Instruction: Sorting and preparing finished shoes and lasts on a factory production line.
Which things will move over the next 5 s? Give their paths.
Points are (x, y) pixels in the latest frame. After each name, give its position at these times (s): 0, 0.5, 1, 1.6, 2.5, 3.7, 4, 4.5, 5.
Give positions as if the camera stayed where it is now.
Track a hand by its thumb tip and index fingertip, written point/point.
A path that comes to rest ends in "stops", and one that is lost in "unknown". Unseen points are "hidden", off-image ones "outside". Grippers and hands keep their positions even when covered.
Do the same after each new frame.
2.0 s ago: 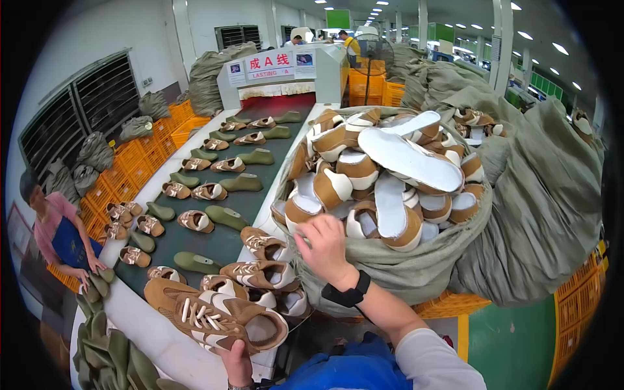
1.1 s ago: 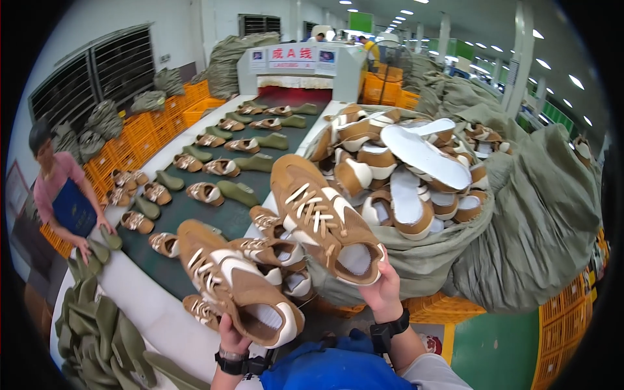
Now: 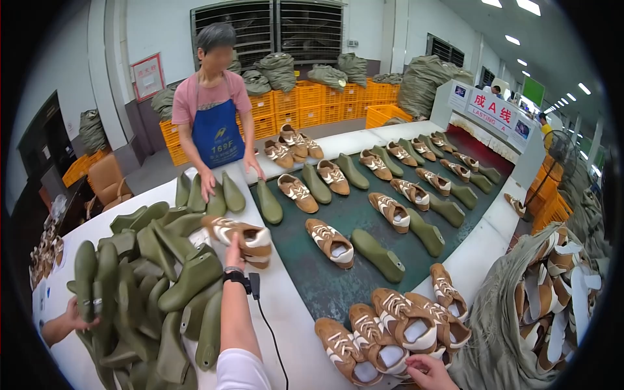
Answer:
brown sneaker with white stripes: (236, 232) (242, 218) (242, 218) hidden hidden hidden hidden hidden hidden
green shoe last: outside outside (250, 375) (301, 386) (285, 348) (326, 269) (336, 262) stops
green shoe last: hidden hidden hidden hidden hidden (372, 252) (372, 252) (372, 252) (327, 211)
brown sneaker with white stripes: (404, 318) (404, 318) (404, 318) (409, 316) (402, 314) (415, 314) (416, 316) (416, 313) (411, 300)
left hand: (236, 236)/(241, 238) (255, 330)/(250, 316) outside/(238, 381) outside (294, 355)/(288, 341) (343, 303)/(332, 287) (358, 356)/(352, 339) (308, 275)/(300, 262) (292, 236)/(284, 227)
right hand: (409, 369)/(408, 360) (391, 388)/(388, 379) outside (421, 339)/(425, 325) (413, 346)/(417, 334) (425, 349)/(429, 334) (424, 348)/(428, 333) (424, 348)/(428, 334) (430, 352)/(434, 336)

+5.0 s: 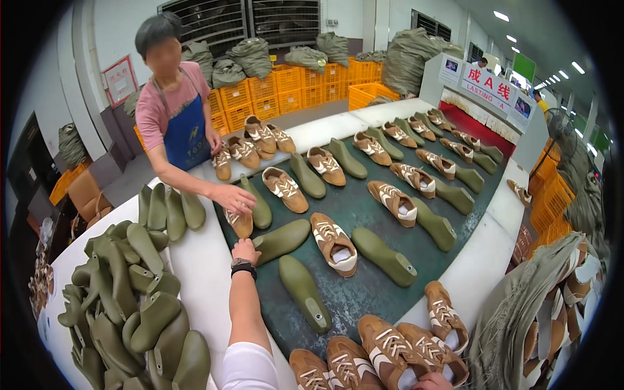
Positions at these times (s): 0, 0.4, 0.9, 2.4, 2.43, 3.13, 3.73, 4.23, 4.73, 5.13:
green shoe last: (280, 240) (255, 289) outside hidden hidden hidden hidden hidden hidden hidden
brown sneaker with white stripes: (390, 351) (397, 360) outside outside stops
brown sneaker with white stripes: (554, 336) (554, 336) (554, 336) (554, 336) (554, 336) (548, 337) (448, 376) (424, 383) outside (415, 388)
left hand: (259, 254)/(249, 243) (239, 274)/(224, 271) outside outside/(321, 384) outside/(327, 387) outside outside/(419, 388) outside outside outside
right hand: outside/(416, 388) outside/(413, 383) (365, 381)/(371, 359) (456, 370)/(460, 360) (465, 375)/(471, 365) (516, 356)/(529, 346) outside (494, 350)/(511, 338) (516, 382)/(525, 374) outside

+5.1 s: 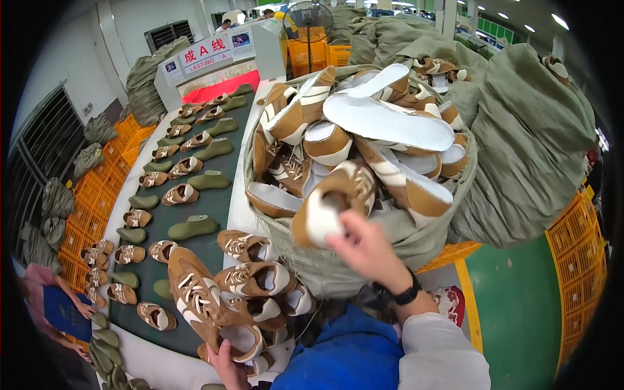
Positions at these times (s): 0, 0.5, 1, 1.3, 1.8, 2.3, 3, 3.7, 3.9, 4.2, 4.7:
brown sneaker with white stripes: (210, 304) (206, 314) (167, 353) (166, 358) (168, 341) (169, 343) (164, 333) (171, 310) (172, 306) (175, 308) (184, 296)
brown sneaker with white stripes: (334, 203) (268, 248) (240, 312) stops
brown sneaker with white stripes: (388, 123) (388, 123) (388, 123) (388, 123) (388, 123) (388, 123) (388, 123) (350, 156) (305, 186) (312, 184) (316, 186)
brown sneaker with white stripes: (408, 183) (408, 183) (408, 183) (408, 183) (408, 183) (408, 183) (408, 183) (408, 183) (408, 183) (408, 183) (390, 186)
brown sneaker with white stripes: (327, 142) (327, 142) (327, 142) (327, 142) (327, 142) (329, 148) (339, 144) stops
left hand: (228, 340)/(219, 324) (223, 346)/(213, 332) (190, 378)/(179, 368) (188, 384)/(178, 374) (194, 371)/(182, 361) (201, 371)/(186, 361) (191, 368)/(187, 356) (203, 352)/(193, 340) (199, 349)/(190, 336) (198, 350)/(192, 336) (205, 337)/(198, 321)
right hand: (331, 244)/(335, 232) (292, 312)/(287, 299) (279, 335)/(266, 327) (277, 275)/(267, 265) (313, 204)/(310, 190) (328, 177)/(330, 161) (356, 181)/(361, 167) (395, 202)/(396, 178) (340, 220)/(328, 205) (341, 236)/(329, 216) (422, 195)/(419, 193)

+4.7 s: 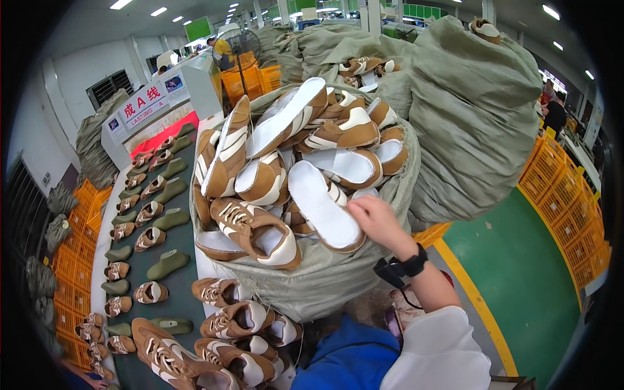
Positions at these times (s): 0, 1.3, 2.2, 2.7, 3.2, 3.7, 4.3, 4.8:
brown sneaker with white stripes: (174, 359) (144, 374) hidden hidden outside hidden hidden hidden
brown sneaker with white stripes: (343, 167) (277, 316) outside outside outside hidden outside outside
left hand: outside/(194, 378) (203, 379)/(195, 363) outside outside outside unknown
right hand: (358, 204)/(355, 203) (313, 261)/(296, 272) outside outside (222, 361)/(213, 359) (219, 354)/(211, 352) (225, 346)/(218, 345) (234, 345)/(225, 344)

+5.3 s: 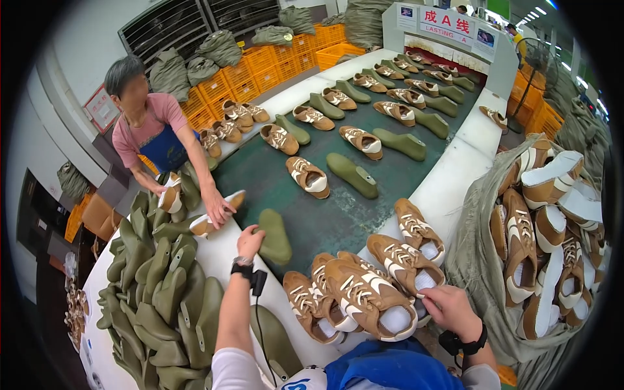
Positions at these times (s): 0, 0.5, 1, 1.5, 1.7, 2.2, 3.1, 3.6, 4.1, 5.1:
brown sneaker with white stripes: (370, 298) (372, 297) (355, 273) (271, 226) (265, 221) (274, 200) stops
green shoe last: (274, 236) (307, 226) (291, 247) (291, 247) (291, 247) (294, 213) (330, 210) stops
brown sneaker with white stripes: (569, 268) (569, 268) (569, 268) hidden hidden hidden (574, 272) (579, 289) (402, 268) (219, 253)
left hand: (262, 233)/(257, 227) (301, 234)/(291, 221) (269, 351)/(260, 333) (265, 380)/(248, 362) (293, 375)/(273, 360) (291, 363)/(268, 346) (373, 346)/(382, 320) (375, 330)/(390, 303) (370, 276)/(368, 249) (245, 298)/(235, 285)
right hand: (427, 302)/(426, 294) (408, 327)/(409, 311) (393, 308)/(399, 289) (286, 234)/(282, 221) (276, 232)/(272, 224) (322, 230)/(314, 225) (564, 301)/(569, 291) unknown

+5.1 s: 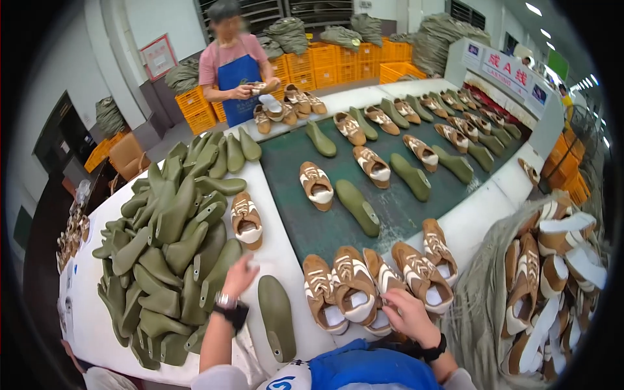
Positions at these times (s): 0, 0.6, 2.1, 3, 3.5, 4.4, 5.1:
green shoe last: (277, 317) (286, 321) (298, 232) (365, 262) stops
brown sneaker with white stripes: hidden hidden hidden (554, 356) (511, 322) (428, 317) (400, 309)
grey-green woven sack of shoes: (483, 312) (483, 312) (483, 312) (483, 312) (483, 312) (469, 349) (471, 355)
left hand: (260, 270)/(252, 256) (281, 337)/(269, 316) (288, 235)/(283, 216) (416, 340)/(436, 324) (431, 312)/(433, 264) (423, 276)/(427, 264) (373, 263)/(385, 258)
right hand: (385, 310)/(385, 297) (355, 322)/(350, 305) (546, 348)/(555, 342) unknown

